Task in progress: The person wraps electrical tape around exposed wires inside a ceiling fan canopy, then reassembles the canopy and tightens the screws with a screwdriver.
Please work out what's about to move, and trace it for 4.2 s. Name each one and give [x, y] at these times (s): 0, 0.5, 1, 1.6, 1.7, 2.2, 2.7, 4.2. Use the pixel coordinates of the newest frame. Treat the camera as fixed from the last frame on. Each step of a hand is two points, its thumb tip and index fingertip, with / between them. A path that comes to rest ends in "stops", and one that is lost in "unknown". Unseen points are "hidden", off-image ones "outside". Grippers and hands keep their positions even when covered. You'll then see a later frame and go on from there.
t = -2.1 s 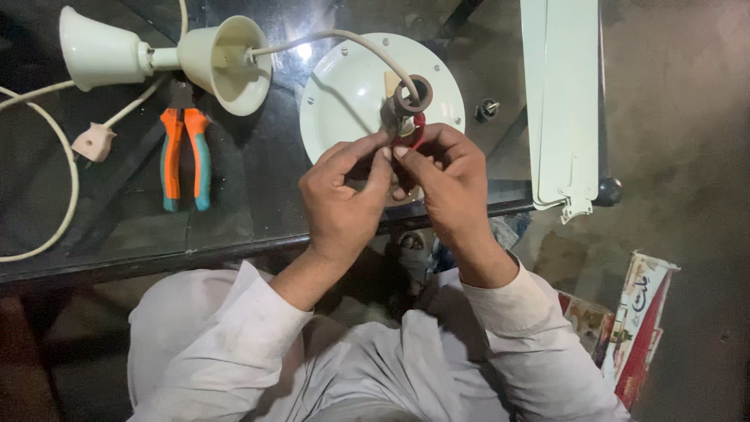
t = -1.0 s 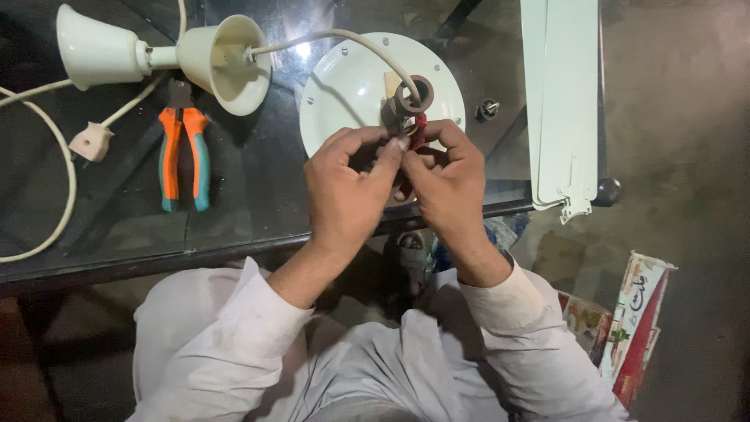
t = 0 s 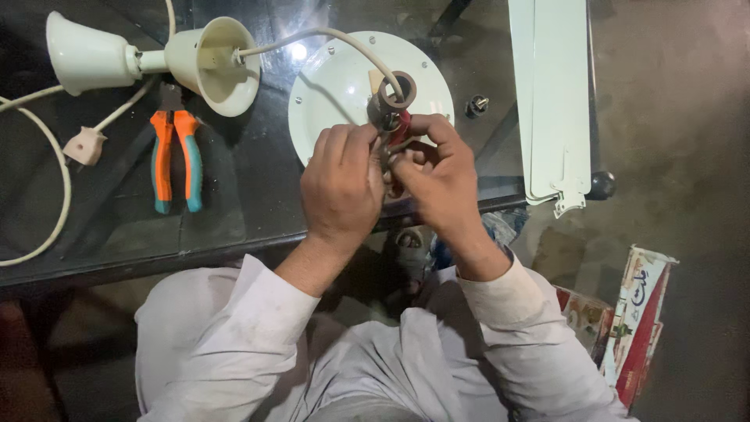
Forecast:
right hand: [398, 157]/[397, 132] [401, 133]/[393, 127] stops

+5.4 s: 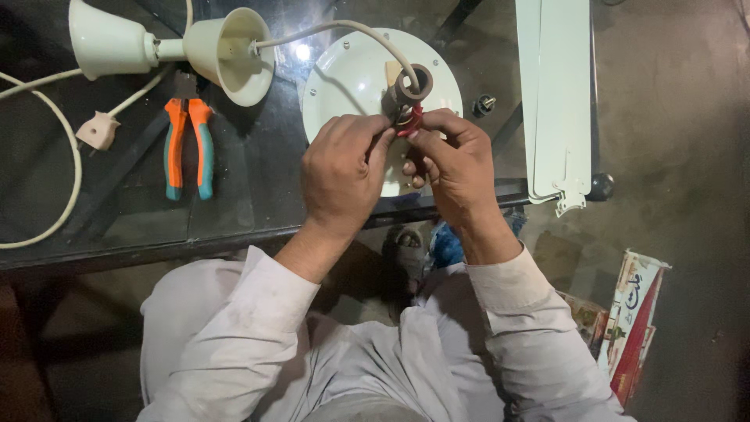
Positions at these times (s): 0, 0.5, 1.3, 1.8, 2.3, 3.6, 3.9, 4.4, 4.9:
left hand: [391, 132]/[383, 122] [386, 139]/[382, 118] [389, 139]/[385, 124] [385, 144]/[382, 122] [394, 155]/[389, 140] [395, 152]/[391, 146] [393, 149]/[391, 140] [392, 156]/[390, 140] [382, 152]/[384, 139]
right hand: [415, 130]/[410, 125] [412, 134]/[412, 125] [420, 128]/[418, 126] [419, 128]/[417, 124] [413, 139]/[412, 137] [424, 134]/[416, 130] [405, 151]/[401, 143] [407, 150]/[409, 147] [400, 157]/[399, 143]

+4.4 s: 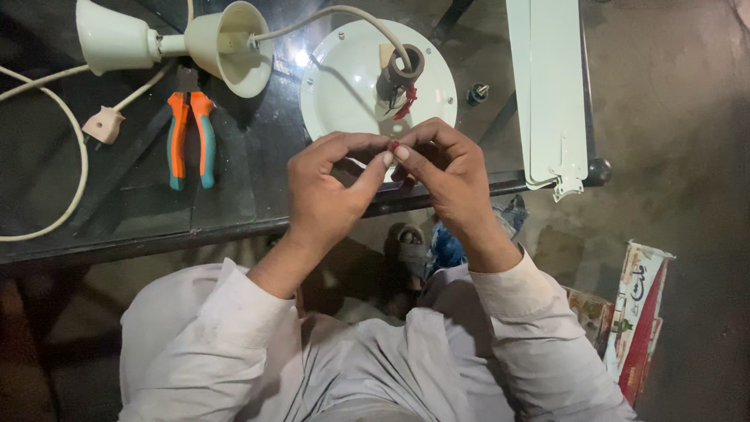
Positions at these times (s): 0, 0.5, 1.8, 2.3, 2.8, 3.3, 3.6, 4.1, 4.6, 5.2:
left hand: [387, 157]/[384, 142] [377, 153]/[378, 140] [377, 152]/[371, 146] [379, 155]/[373, 148] [370, 146]/[366, 138] [382, 154]/[380, 151] [377, 148]/[374, 149] [380, 147]/[375, 146] [371, 140]/[368, 139] [375, 137]/[368, 137]
right hand: [402, 151]/[404, 149] [395, 158]/[394, 145] [388, 158]/[397, 152] [392, 163]/[399, 153] [405, 155]/[401, 155] [404, 156]/[397, 156] [387, 167]/[404, 142] [394, 150]/[395, 143] [402, 142]/[403, 147] [389, 153]/[413, 139]

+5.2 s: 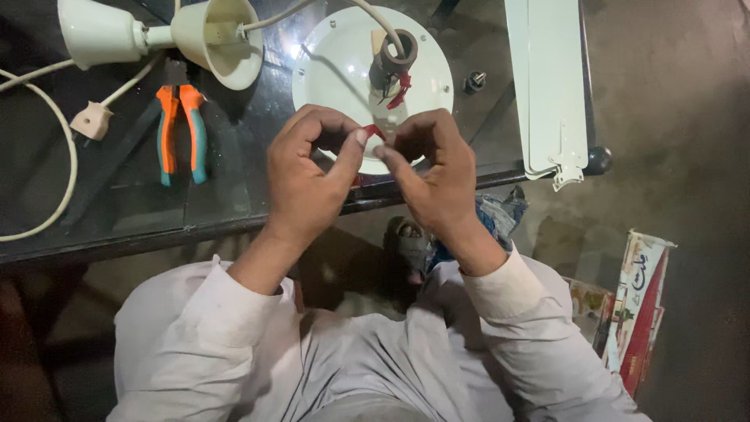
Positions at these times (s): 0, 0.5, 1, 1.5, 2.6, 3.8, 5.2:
strip of red electrical tape: [373, 131] [375, 137] [375, 134] [372, 138] [372, 158] [359, 146] [362, 155]
left hand: [361, 133]/[355, 133] [363, 137]/[357, 137] [358, 135]/[354, 133] [360, 140]/[356, 136] [357, 155]/[347, 140] [349, 145]/[339, 140] [351, 153]/[345, 143]
right hand: [378, 149]/[401, 134] [386, 142]/[392, 134] [407, 125]/[412, 117] [381, 147]/[387, 135] [393, 150]/[394, 152] [383, 157]/[383, 147] [416, 129]/[420, 125]

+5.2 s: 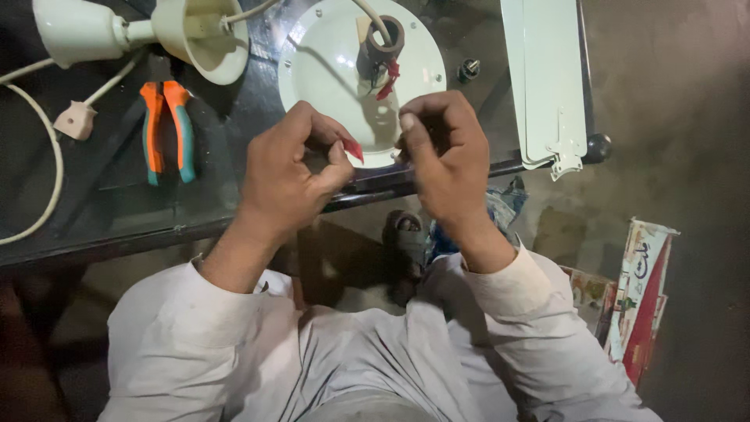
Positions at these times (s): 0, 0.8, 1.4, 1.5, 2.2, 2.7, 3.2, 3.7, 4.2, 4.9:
strip of red electrical tape: [353, 149] [354, 147] [360, 150] [357, 155] [354, 150] [357, 147] [355, 149] [364, 152] [368, 153] [360, 144]
left hand: [341, 147]/[335, 137] [339, 152]/[333, 140] [344, 153]/[332, 152] [336, 151]/[326, 153] [338, 144]/[327, 143] [335, 148]/[329, 149] [335, 145]/[329, 146] [353, 156]/[345, 155] [353, 156]/[343, 160] [342, 144]/[336, 146]
right hand: [408, 121]/[412, 117] [375, 148]/[382, 113] [384, 146]/[392, 134] [384, 143]/[391, 131] [371, 160]/[383, 133] [380, 153]/[389, 142] [377, 153]/[383, 143] [373, 155]/[382, 142] [387, 144]/[398, 135] [382, 149]/[385, 138]

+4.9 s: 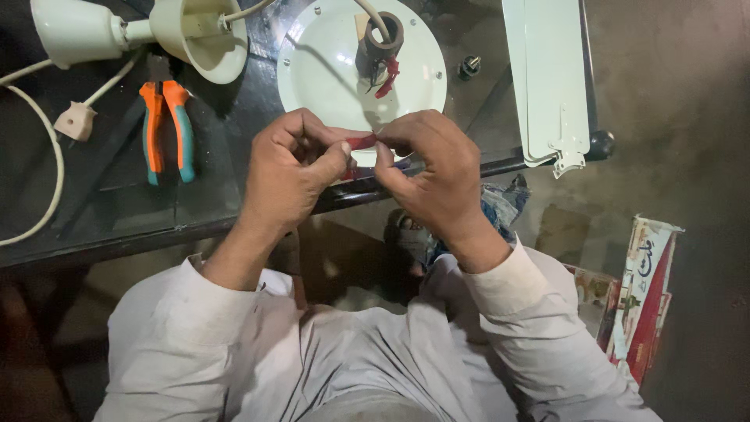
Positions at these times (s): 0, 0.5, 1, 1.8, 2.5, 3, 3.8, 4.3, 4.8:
strip of red electrical tape: [361, 142] [366, 145] [366, 150] [366, 143] [370, 148] [371, 156] [351, 140] [360, 147] [363, 154]
left hand: [343, 142]/[338, 144] [350, 148]/[343, 152] [349, 149]/[337, 153] [348, 148]/[341, 150] [353, 153]/[343, 153] [355, 163]/[344, 162] [329, 143]/[323, 142] [344, 151]/[336, 151] [357, 158]/[348, 150]
right hand: [383, 147]/[386, 136] [383, 149]/[388, 136] [384, 147]/[393, 134] [379, 145]/[383, 133] [389, 147]/[397, 138] [398, 141]/[407, 141] [372, 157]/[379, 138] [387, 154]/[392, 146] [376, 153]/[370, 135]

